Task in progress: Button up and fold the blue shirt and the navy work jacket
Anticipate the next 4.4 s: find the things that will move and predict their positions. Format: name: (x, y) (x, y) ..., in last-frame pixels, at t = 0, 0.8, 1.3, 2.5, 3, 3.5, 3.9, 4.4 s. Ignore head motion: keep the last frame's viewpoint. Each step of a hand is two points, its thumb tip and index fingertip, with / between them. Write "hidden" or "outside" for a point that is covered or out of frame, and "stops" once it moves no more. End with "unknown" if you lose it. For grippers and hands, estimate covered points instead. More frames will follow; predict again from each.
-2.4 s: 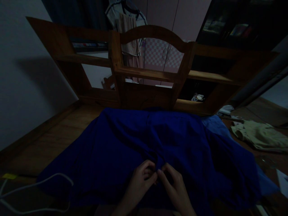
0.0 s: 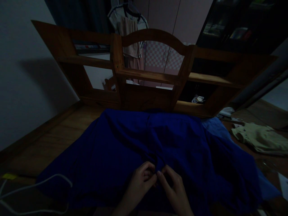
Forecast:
right hand: (159, 173)/(161, 181) (160, 174)/(160, 173) (163, 172)/(161, 170) (162, 171)/(159, 170) (163, 171)/(160, 171) (163, 171)/(160, 170) (162, 170)/(160, 172) (160, 173)/(159, 173)

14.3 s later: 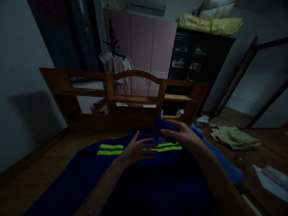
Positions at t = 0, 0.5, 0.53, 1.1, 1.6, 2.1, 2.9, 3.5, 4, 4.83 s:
left hand: (140, 134)/(153, 141) (119, 168)/(121, 149) (118, 174)/(120, 149) (106, 153)/(107, 152) (108, 153)/(107, 155) (101, 152)/(101, 153) (100, 155)/(100, 155) stops

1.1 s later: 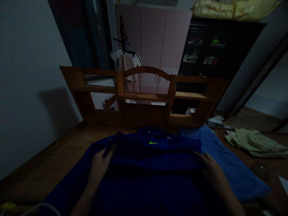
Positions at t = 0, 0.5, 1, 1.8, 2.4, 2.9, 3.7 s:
left hand: (116, 148)/(117, 147) (118, 148)/(117, 150) (112, 147)/(111, 147) (111, 149)/(111, 149) stops
right hand: (205, 168)/(193, 152) (190, 157)/(185, 151) (183, 163)/(190, 146) unknown

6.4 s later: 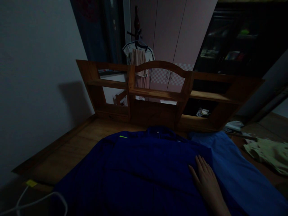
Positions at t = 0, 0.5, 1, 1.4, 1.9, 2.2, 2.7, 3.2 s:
navy work jacket with reflective stripes: hidden hidden outside (154, 184) (155, 187) (157, 187) (156, 181) (157, 178)
right hand: (191, 171)/(194, 158) (193, 173)/(191, 163) (193, 174)/(192, 162) (177, 184)/(193, 155) (196, 155)/(193, 162) (221, 131)/(219, 142) (201, 154)/(204, 162) (205, 162)/(208, 164)

